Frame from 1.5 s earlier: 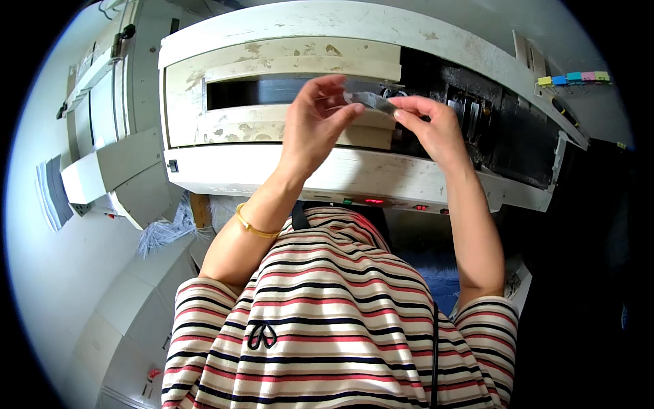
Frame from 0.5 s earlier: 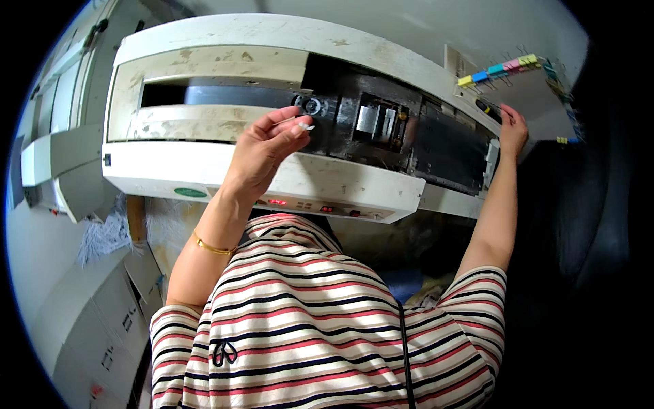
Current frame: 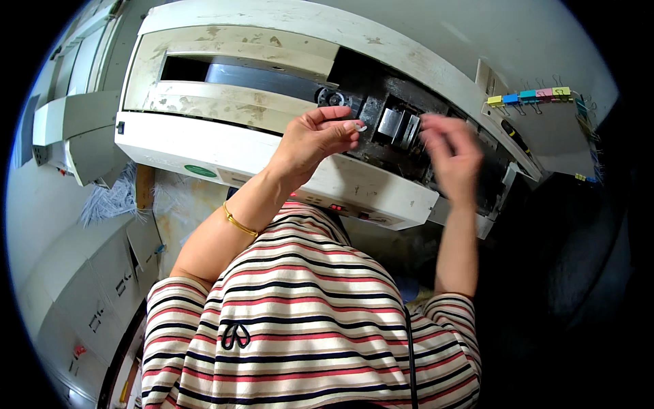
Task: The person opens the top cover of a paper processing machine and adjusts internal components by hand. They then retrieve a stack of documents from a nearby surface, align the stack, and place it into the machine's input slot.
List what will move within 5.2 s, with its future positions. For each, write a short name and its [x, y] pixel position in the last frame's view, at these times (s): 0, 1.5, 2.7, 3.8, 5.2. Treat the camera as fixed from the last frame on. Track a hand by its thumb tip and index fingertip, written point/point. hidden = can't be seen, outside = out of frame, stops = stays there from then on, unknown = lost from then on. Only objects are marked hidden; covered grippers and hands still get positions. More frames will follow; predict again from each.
left hand: [348, 122]/[350, 112] [254, 164]/[248, 165] [175, 285]/[179, 283] [241, 274]/[239, 275] [256, 263]/[255, 257]
right hand: [436, 134]/[441, 119] [445, 178]/[437, 191] [157, 268]/[155, 265] [141, 257]/[138, 252] [147, 247]/[145, 243]

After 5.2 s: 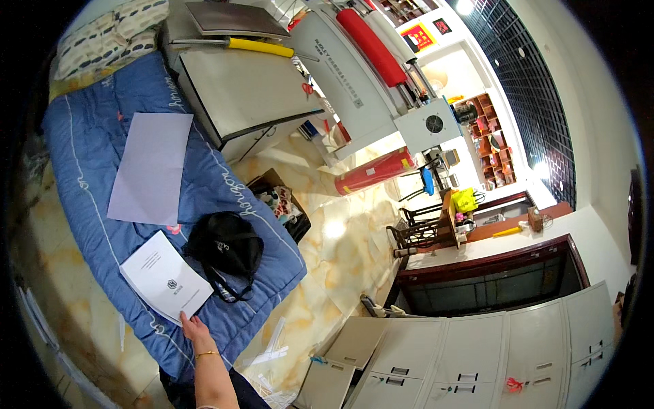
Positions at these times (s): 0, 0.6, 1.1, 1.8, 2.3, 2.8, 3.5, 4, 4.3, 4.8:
stack of white printed documents: [167, 277] [171, 299] [260, 400] outside hidden hidden hidden hidden hidden hidden
left hand: [179, 312]/[181, 312] [166, 322]/[163, 319] outside outside unknown
right hand: outside outside [289, 371]/[271, 378] [292, 377]/[276, 351] unknown

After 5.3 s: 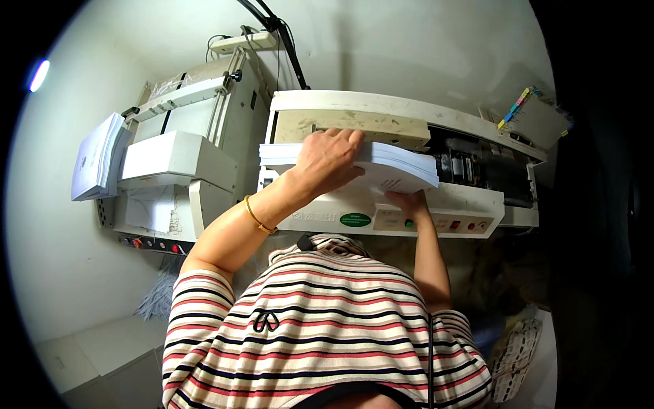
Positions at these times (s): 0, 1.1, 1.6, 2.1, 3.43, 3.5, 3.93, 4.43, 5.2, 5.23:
stack of white printed documents: [360, 170] [365, 146] [364, 153] [359, 148] [376, 153] [371, 151] [368, 162] [348, 160] [364, 160] [364, 160]
left hand: [360, 171]/[359, 135] [328, 155]/[317, 122] [329, 162]/[303, 99] [322, 139]/[301, 88] [336, 164]/[327, 128] [334, 160]/[325, 128] [335, 168]/[324, 141] [338, 166]/[327, 141] [305, 164]/[301, 143] [305, 167]/[301, 146]
right hand: [387, 191]/[391, 178] [388, 166]/[401, 145] [389, 171]/[405, 145] [392, 157]/[404, 138] [398, 174]/[410, 153] [396, 168]/[410, 149] [414, 176]/[445, 138] [353, 157]/[363, 123] [430, 178]/[444, 166] [427, 179]/[439, 167]

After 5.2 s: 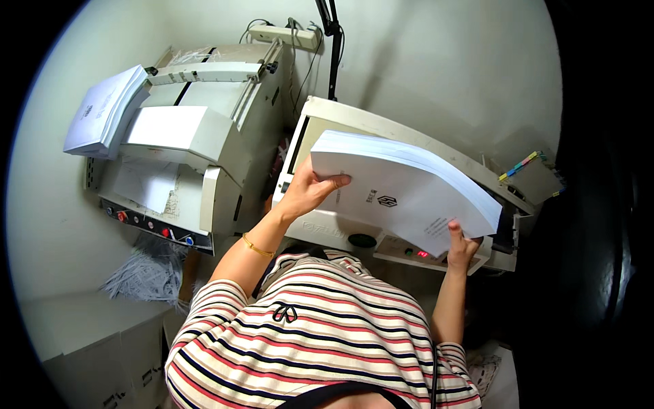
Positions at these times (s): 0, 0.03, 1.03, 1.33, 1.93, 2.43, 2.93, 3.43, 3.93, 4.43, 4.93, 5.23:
stack of white printed documents: [402, 192] [400, 192] [379, 196] [381, 196] [380, 198] [380, 198] [383, 197] [384, 187] [376, 189] [367, 221] [387, 186] [380, 190]
left hand: [348, 182]/[346, 160] [347, 184]/[346, 163] [340, 188]/[332, 166] [340, 188]/[331, 154] [340, 186]/[332, 142] [340, 187]/[333, 165] [344, 189]/[331, 149] [340, 181]/[335, 152] [330, 199]/[328, 188] [321, 233]/[326, 207] [325, 198]/[330, 170] [336, 184]/[334, 158]
right hand: [451, 221]/[463, 211] [447, 220]/[457, 212] [420, 214]/[429, 201] [427, 215]/[435, 204] [432, 216]/[438, 204] [426, 216]/[436, 204] [433, 218]/[442, 204] [432, 207]/[444, 195] [416, 211]/[417, 205] [404, 227]/[404, 223] [430, 223]/[436, 210] [422, 215]/[431, 203]

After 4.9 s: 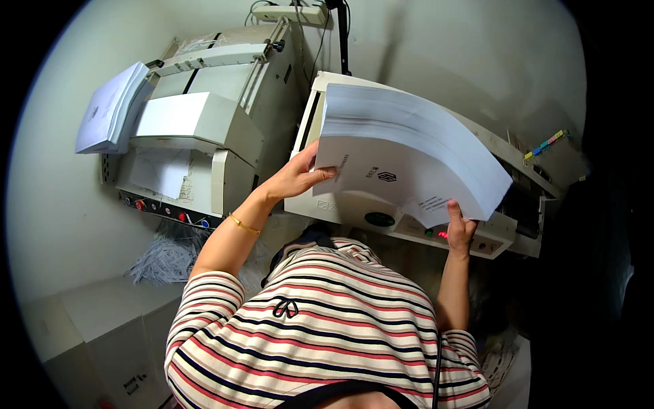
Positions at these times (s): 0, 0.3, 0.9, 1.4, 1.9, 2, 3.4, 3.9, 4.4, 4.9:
stack of white printed documents: [403, 162] [396, 165] [392, 172] [386, 173] [377, 153] [393, 149] [406, 155] [406, 151] [408, 147] [441, 131]
left hand: [335, 175]/[341, 145] [347, 160]/[344, 132] [346, 165]/[341, 134] [343, 167]/[336, 144] [344, 158]/[311, 126] [347, 148]/[320, 115] [367, 160]/[347, 98] [374, 145]/[357, 87] [360, 161]/[359, 132] [408, 142]/[413, 153]
right hand: [450, 202]/[456, 188] [441, 193]/[452, 180] [439, 189]/[452, 177] [436, 188]/[451, 152] [398, 163]/[409, 138] [421, 160]/[437, 137] [420, 182]/[438, 158] [431, 180]/[446, 155] [418, 169]/[438, 149] [457, 120]/[452, 97]

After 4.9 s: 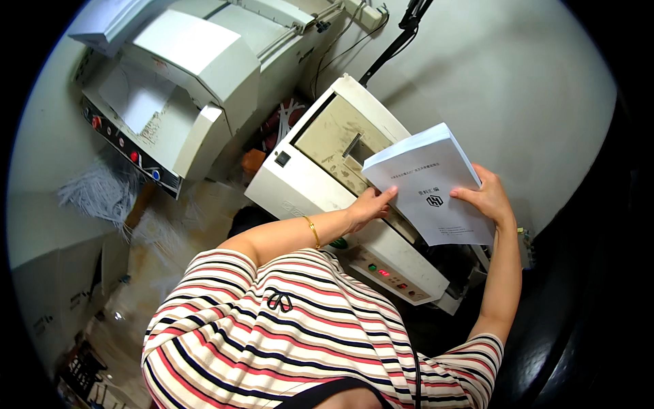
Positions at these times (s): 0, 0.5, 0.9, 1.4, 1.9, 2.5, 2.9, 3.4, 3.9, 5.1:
stack of white printed documents: [431, 190] [418, 171] [396, 175] [398, 177] [396, 181] [398, 181] [408, 182] [401, 179] [393, 179] [402, 184]
left hand: [396, 184]/[391, 192] [387, 168]/[379, 158] [357, 158]/[347, 136] [365, 157]/[370, 130] [364, 159]/[368, 128] [371, 160]/[382, 124] [371, 153]/[396, 148] [365, 155]/[376, 129] [362, 161]/[362, 149] [369, 172]/[379, 131]
right hand: [454, 192]/[459, 169] [433, 169]/[439, 152] [394, 184]/[408, 170] [423, 210]/[436, 199] [420, 209]/[427, 204] [415, 209]/[426, 203] [426, 211]/[448, 196] [422, 211]/[438, 202] [418, 209]/[418, 203] [432, 218]/[439, 207]

